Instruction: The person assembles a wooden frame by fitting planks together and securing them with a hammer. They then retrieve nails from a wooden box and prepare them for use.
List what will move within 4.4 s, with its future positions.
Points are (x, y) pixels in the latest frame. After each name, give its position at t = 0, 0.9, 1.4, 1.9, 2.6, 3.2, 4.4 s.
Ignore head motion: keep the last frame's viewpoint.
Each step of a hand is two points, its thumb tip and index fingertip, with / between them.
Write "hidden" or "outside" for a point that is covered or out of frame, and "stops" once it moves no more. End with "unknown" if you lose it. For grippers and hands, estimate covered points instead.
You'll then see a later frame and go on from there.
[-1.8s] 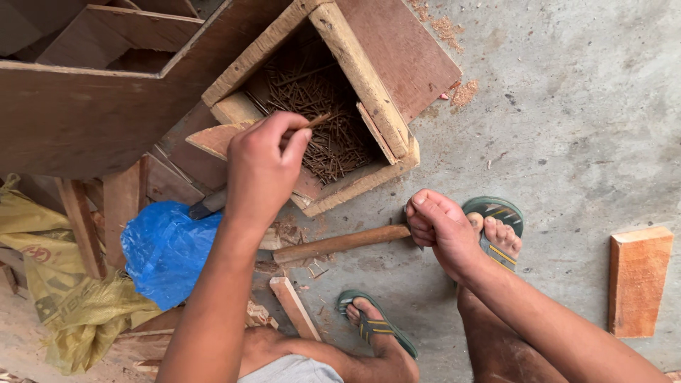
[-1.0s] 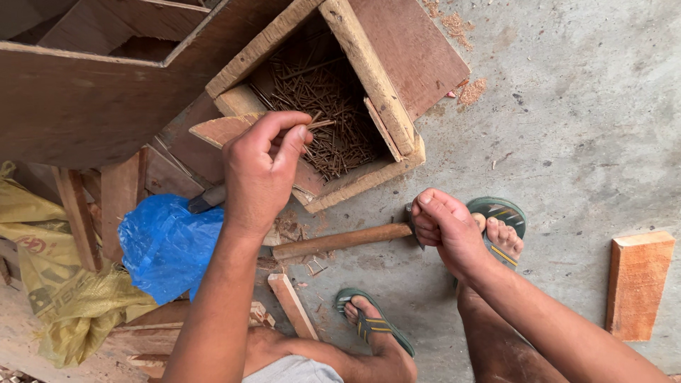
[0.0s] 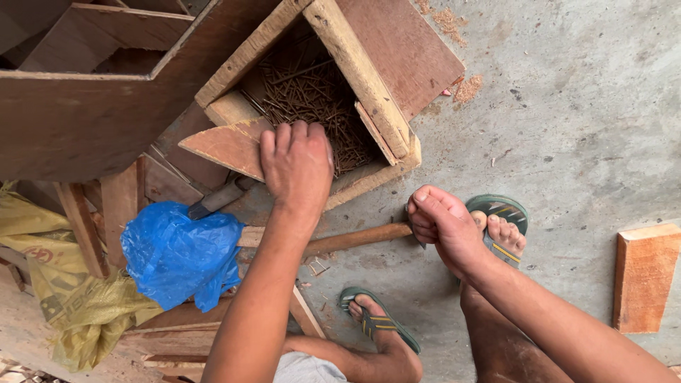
left hand: (321, 135)/(315, 137) (324, 139)/(323, 130) (308, 158)/(310, 152) (308, 141)/(307, 140) (310, 141)/(309, 140) (306, 130)/(305, 128) (312, 142)/(312, 137)

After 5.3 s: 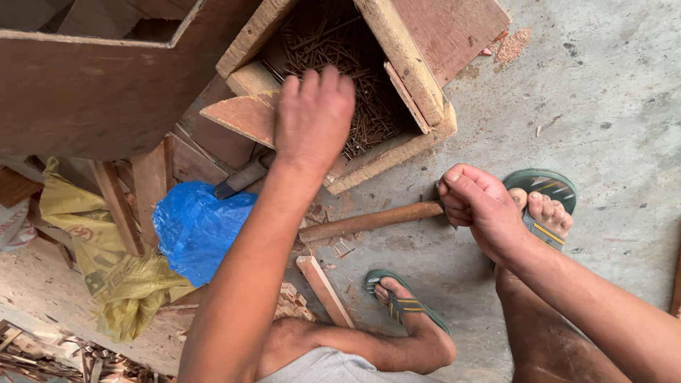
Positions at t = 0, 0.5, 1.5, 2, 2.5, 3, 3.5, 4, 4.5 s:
left hand: (339, 99)/(338, 93) (324, 91)/(322, 76) (324, 131)/(327, 124) (330, 118)/(330, 116) (335, 147)/(330, 124) (341, 117)/(337, 115) (343, 125)/(343, 120) (332, 109)/(333, 105) (339, 103)/(338, 102)
right hand: (453, 175)/(448, 192) (453, 176)/(447, 193) (451, 170)/(439, 184) (454, 169)/(442, 183) (456, 171)/(444, 185) (457, 172)/(446, 186) (443, 175)/(433, 189) (436, 179)/(427, 192) (442, 175)/(432, 188)

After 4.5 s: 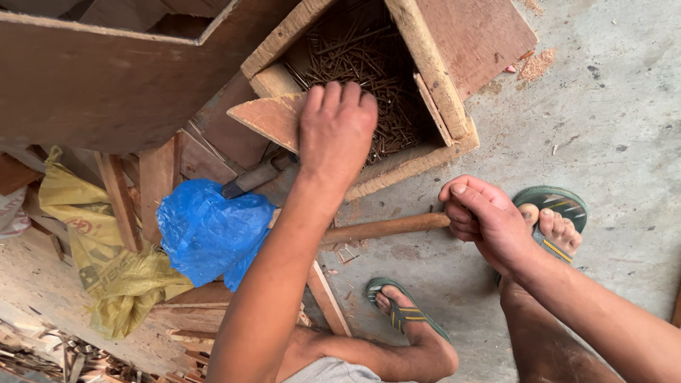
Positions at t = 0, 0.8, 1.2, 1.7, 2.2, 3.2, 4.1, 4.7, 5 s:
bunch of rusty nails: hidden (445, 201) (455, 217) (458, 207) (453, 212) (432, 192) (423, 196) (444, 185) (447, 187)
rusty nail: hidden hidden hidden hidden hidden (395, 181) (375, 191) (417, 188) hidden
left hand: (358, 109)/(358, 108) (440, 236)/(444, 220) (364, 129)/(360, 128) (374, 97)/(375, 96) (375, 91)/(372, 85) (390, 163)/(398, 145) (365, 170)/(364, 128) (383, 201)/(383, 163) (277, 167)/(267, 147)
right hand: (458, 186)/(447, 199) (455, 185)/(431, 195) (441, 190)/(427, 194) (456, 178)/(448, 193) (442, 183)/(441, 199) (447, 166)/(425, 173) (411, 209)/(400, 186) (455, 162)/(442, 166) (456, 166)/(447, 175)

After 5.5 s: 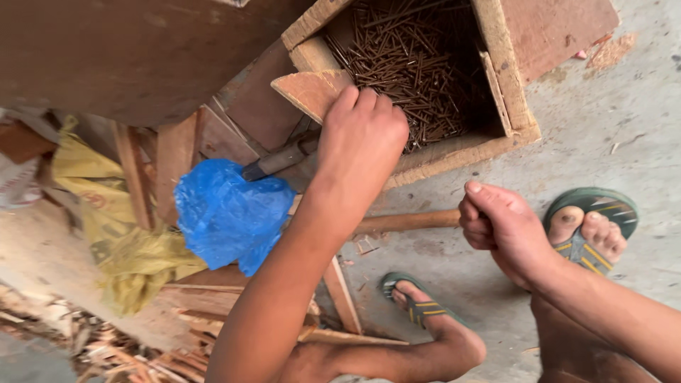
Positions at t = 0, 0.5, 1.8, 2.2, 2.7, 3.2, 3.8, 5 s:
bunch of rusty nails: hidden hidden hidden (590, 254) (589, 250) (585, 244) (580, 242) (544, 237)
left hand: (386, 127)/(383, 127) (390, 108)/(386, 104) (533, 192)/(534, 184) (404, 140)/(414, 137) (396, 121)/(396, 121) (396, 120)/(395, 121) (411, 110)/(405, 103) (540, 249)/(536, 238)
right hand: (474, 187)/(479, 219) (537, 187)/(529, 219) (599, 245)/(566, 234) (599, 231)/(570, 227) (597, 222)/(569, 222) (591, 217)/(564, 218) (587, 214)/(560, 214) (579, 203)/(555, 209)

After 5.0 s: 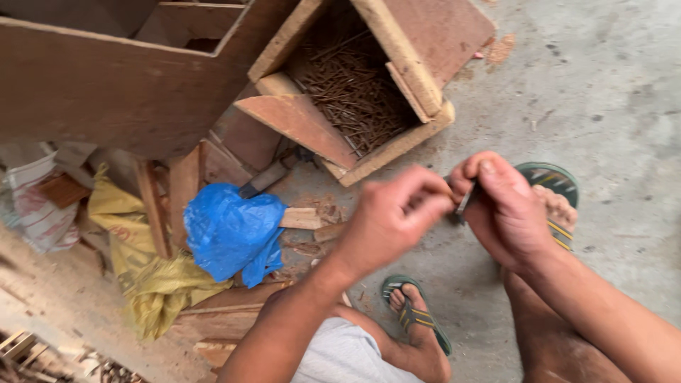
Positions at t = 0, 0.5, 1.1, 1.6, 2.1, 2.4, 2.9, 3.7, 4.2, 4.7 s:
bunch of rusty nails: (467, 198) (508, 193) (516, 193) (514, 194) (505, 196) (494, 194) (494, 194) (497, 197) (496, 198) (479, 199)
left hand: (446, 199)/(444, 192) (346, 139)/(353, 136) (343, 124)/(345, 121) (344, 118)/(343, 119) (357, 106)/(350, 105) (387, 148)/(385, 147) (352, 134)/(355, 136) (356, 127)/(351, 129) (361, 114)/(358, 114) (392, 166)/(387, 147)
right hand: (485, 164)/(472, 174) (499, 161)/(487, 159) (506, 167)/(493, 158) (503, 167)/(492, 161) (494, 167)/(481, 163) (485, 170)/(471, 169) (486, 171)/(470, 171) (487, 173)/(472, 173) (487, 175)/(471, 174) (479, 172)/(462, 174)

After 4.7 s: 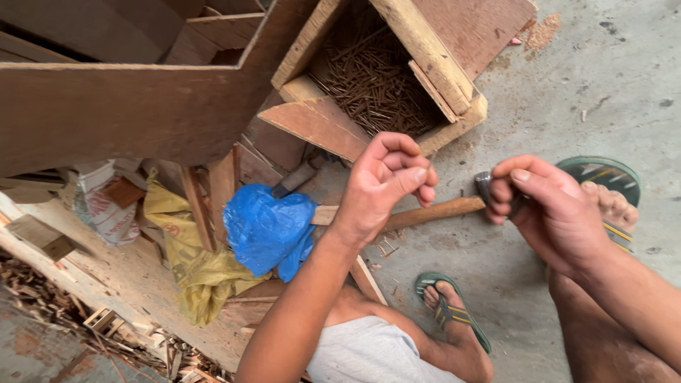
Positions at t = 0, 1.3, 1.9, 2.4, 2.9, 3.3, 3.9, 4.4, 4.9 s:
bunch of rusty nails: (518, 201) (530, 194) (530, 193) (524, 193) (507, 194) (522, 197) (535, 189) stops
left hand: (420, 170)/(414, 149) (383, 131)/(380, 130) (373, 115)/(376, 111) (419, 154)/(427, 149) (500, 203)/(492, 198) (370, 127)/(373, 131) (380, 129)/(380, 130) (383, 134)/(377, 131) (388, 141)/(382, 138)
right hand: (519, 172)/(499, 174) (530, 171)/(507, 175) (530, 171)/(509, 174) (527, 174)/(507, 173) (524, 176)/(505, 177) (550, 178)/(529, 186) (539, 173)/(523, 191) (533, 171)/(515, 188) (530, 171)/(512, 184)

